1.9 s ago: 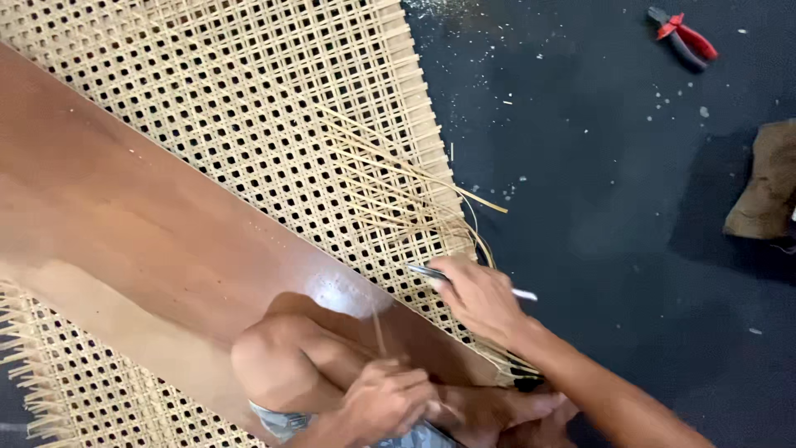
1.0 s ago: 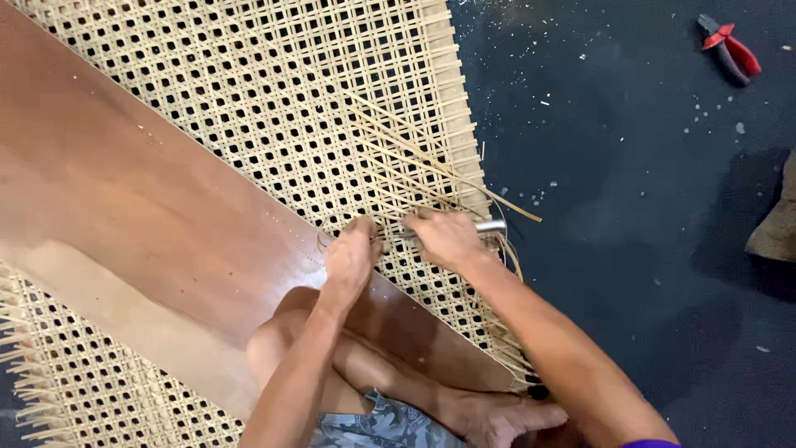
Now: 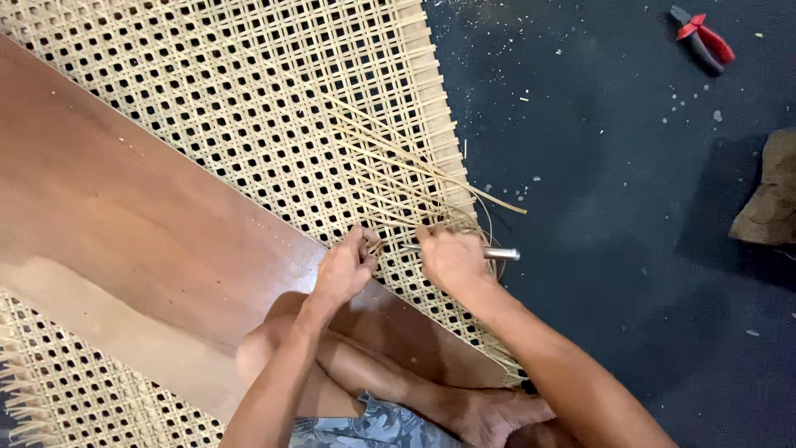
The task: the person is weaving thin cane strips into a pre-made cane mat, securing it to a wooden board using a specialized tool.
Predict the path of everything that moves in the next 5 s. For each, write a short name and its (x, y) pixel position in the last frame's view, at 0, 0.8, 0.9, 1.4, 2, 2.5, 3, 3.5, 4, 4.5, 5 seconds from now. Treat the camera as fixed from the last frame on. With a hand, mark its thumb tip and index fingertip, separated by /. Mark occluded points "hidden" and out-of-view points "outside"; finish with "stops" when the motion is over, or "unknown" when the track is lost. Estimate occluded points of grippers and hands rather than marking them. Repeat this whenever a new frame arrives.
metal weaving tool: (460, 250) (436, 253) (435, 253) (445, 256) (544, 357) (493, 259) (466, 250) (482, 265) (476, 265) (466, 269) (482, 267)
thin cane strip: (383, 243) (386, 243) (387, 243) (363, 231) hidden hidden hidden hidden hidden hidden hidden
thin cane strip: hidden hidden hidden hidden hidden (404, 261) (399, 264) (394, 263) (407, 261) (441, 287) (426, 267)
left hand: (375, 265)/(377, 246) (386, 254)/(383, 232) (383, 257)/(383, 230) (362, 239)/(363, 212) (409, 261)/(426, 271) (393, 289)/(385, 293) (384, 287)/(382, 290) (380, 278)/(379, 282) (396, 269)/(396, 269) (429, 289)/(434, 284) (412, 286)/(415, 272)
right hand: (432, 259)/(424, 240) (407, 253)/(413, 241) (407, 255)/(412, 245) (438, 276)/(439, 272) (530, 367)/(515, 367) (464, 269)/(458, 255) (437, 272)/(431, 251) (442, 270)/(446, 260) (440, 270)/(451, 254) (456, 289)/(460, 286) (456, 277)/(454, 267)

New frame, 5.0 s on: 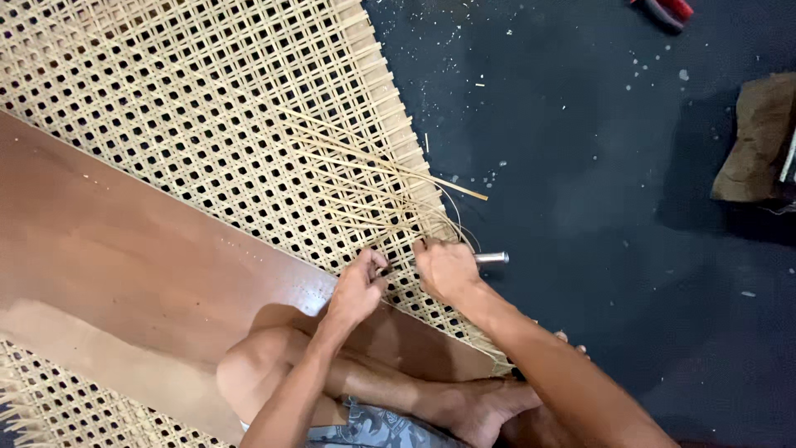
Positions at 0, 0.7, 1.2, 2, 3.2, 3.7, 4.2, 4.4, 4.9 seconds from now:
metal weaving tool: (455, 259) (443, 264) (439, 262) (521, 332) (467, 273) (491, 284) (468, 276) (473, 274) (527, 328)
left hand: (383, 286)/(385, 271) (394, 275)/(392, 261) (392, 276)/(392, 256) (419, 298)/(427, 305) (416, 286)/(410, 289) (400, 293)/(398, 300) (413, 286)/(408, 285) (415, 281)/(412, 273) (456, 310)/(461, 304)
right hand: (430, 272)/(428, 262) (416, 268)/(422, 260) (433, 280)/(440, 284) (509, 342)/(493, 342) (444, 281)/(442, 262) (450, 279)/(451, 271) (441, 285)/(442, 267) (446, 279)/(447, 271) (521, 343)/(508, 329)

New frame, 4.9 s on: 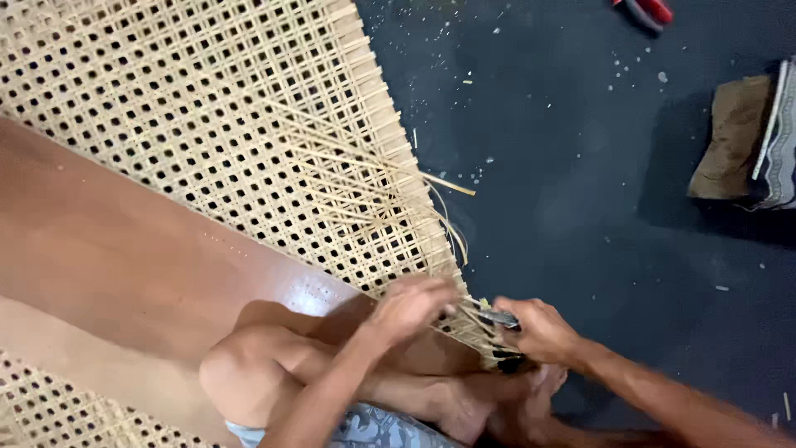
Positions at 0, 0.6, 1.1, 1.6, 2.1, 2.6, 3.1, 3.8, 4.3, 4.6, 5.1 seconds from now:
metal weaving tool: (510, 321) (509, 271) (491, 269) (482, 270) (471, 278) (473, 281) (558, 300) (457, 290) (445, 296) (461, 288) (362, 260)
left hand: (441, 304)/(446, 298) (407, 292)/(399, 298) (406, 289)/(401, 297) (404, 290)/(399, 297) (422, 291)/(417, 287) (420, 271)/(416, 281) (374, 267)/(366, 260) (391, 272)/(395, 255) (363, 263)/(366, 264) (351, 315)/(353, 309) (403, 370)/(392, 367)
right hand: (504, 336)/(492, 322) (459, 279)/(468, 263) (454, 278)/(458, 279) (451, 281)/(455, 287) (439, 283)/(446, 271) (442, 284)/(446, 277) (518, 303)/(526, 300) (427, 299)/(424, 285) (416, 306)/(400, 279) (424, 300)/(420, 294) (341, 195)/(331, 216)

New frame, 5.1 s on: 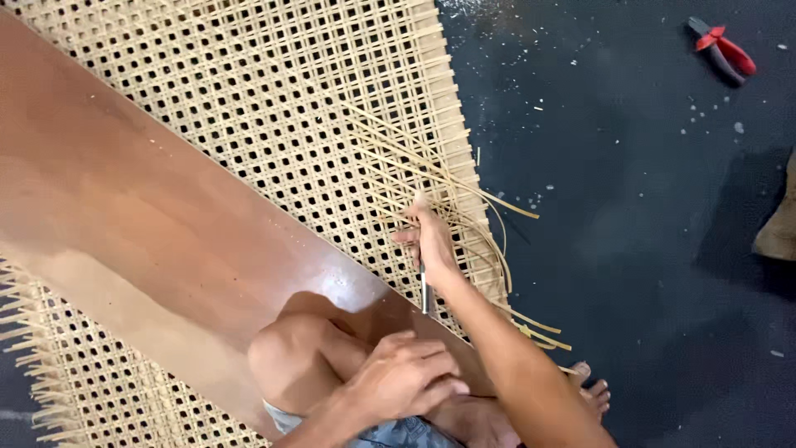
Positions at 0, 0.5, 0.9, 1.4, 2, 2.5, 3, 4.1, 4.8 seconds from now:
metal weaving tool: (423, 264) (488, 299) (409, 242) (452, 229) (427, 234) (434, 235) (455, 233) (459, 258) (546, 343)
thin cane strip: (445, 304) (448, 302) (384, 252) (370, 226) (384, 230) (407, 247) (389, 229) (369, 217) hidden
left hand: (460, 378)/(448, 373) (432, 292)/(432, 291) (374, 260)/(374, 258) (353, 241)/(352, 247) (380, 239)/(374, 232) (394, 250)/(396, 250) (382, 249)/(383, 239) (360, 226)/(362, 207) (384, 237)/(404, 223)
right hand: (415, 199)/(397, 218) (461, 316)/(459, 316) (398, 260)/(405, 265) (419, 239)/(419, 240) (396, 234)/(405, 224) (416, 256)/(418, 245) (424, 246)/(414, 228) (437, 261)/(438, 245) (529, 352)/(513, 354)

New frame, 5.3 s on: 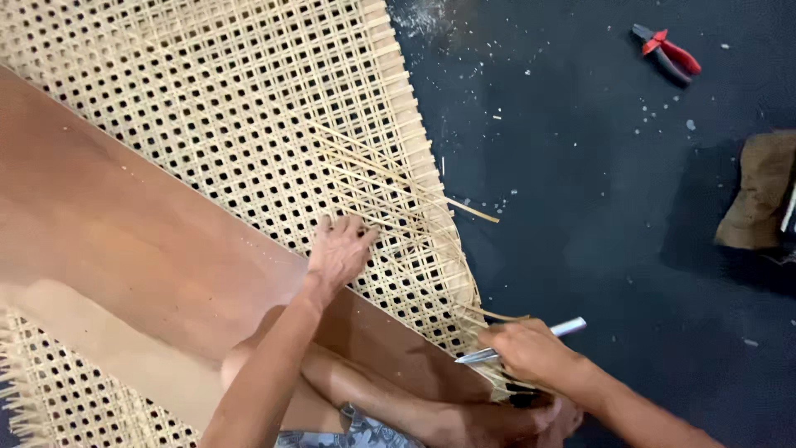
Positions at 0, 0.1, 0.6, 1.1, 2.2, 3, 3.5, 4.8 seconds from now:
metal weaving tool: (521, 342) (522, 345) (453, 273) (447, 263) (444, 253) (431, 272) (459, 268) (462, 275)
thin cane strip: hidden hidden hidden hidden (370, 262) (410, 285) (395, 266) (395, 256)
left hand: (367, 251)/(370, 232) (378, 254)/(373, 248) (378, 267)/(384, 260) (394, 318)/(398, 317) (354, 280)/(354, 285) (394, 288)/(394, 287) (382, 288)/(387, 275) (382, 282)/(384, 262)
right hand: (505, 356)/(486, 352) (509, 362)/(492, 358) (438, 287)/(435, 279) (411, 259)/(407, 248) (415, 264)/(405, 255) (421, 285)/(432, 281) (430, 277)/(417, 260) (432, 276)/(427, 266)

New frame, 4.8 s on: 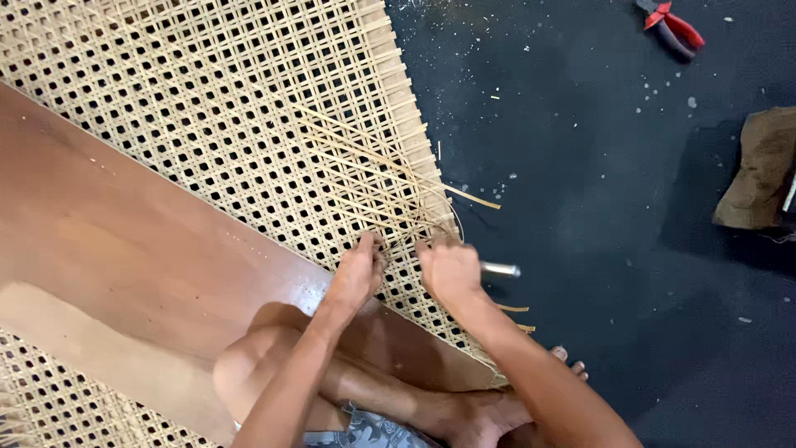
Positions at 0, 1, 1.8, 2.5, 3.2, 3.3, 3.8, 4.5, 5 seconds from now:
metal weaving tool: (465, 263) (463, 283) (508, 306) (483, 259) (482, 285) (517, 307) (534, 285) (501, 272) (497, 281)
left hand: (383, 272)/(384, 252) (374, 247)/(383, 240) (449, 324)/(449, 322) (407, 290)/(404, 298) (424, 262)/(417, 260) (426, 266)/(423, 259) (431, 303)/(422, 308) (424, 291)/(418, 298) (434, 284)/(429, 283)
right hand: (434, 264)/(428, 254) (433, 273)/(432, 264) (478, 323)/(474, 323) (450, 267)/(442, 253) (457, 290)/(452, 278) (488, 307)/(478, 288) (485, 297)/(489, 281) (462, 275)/(463, 271) (464, 281)/(469, 271)

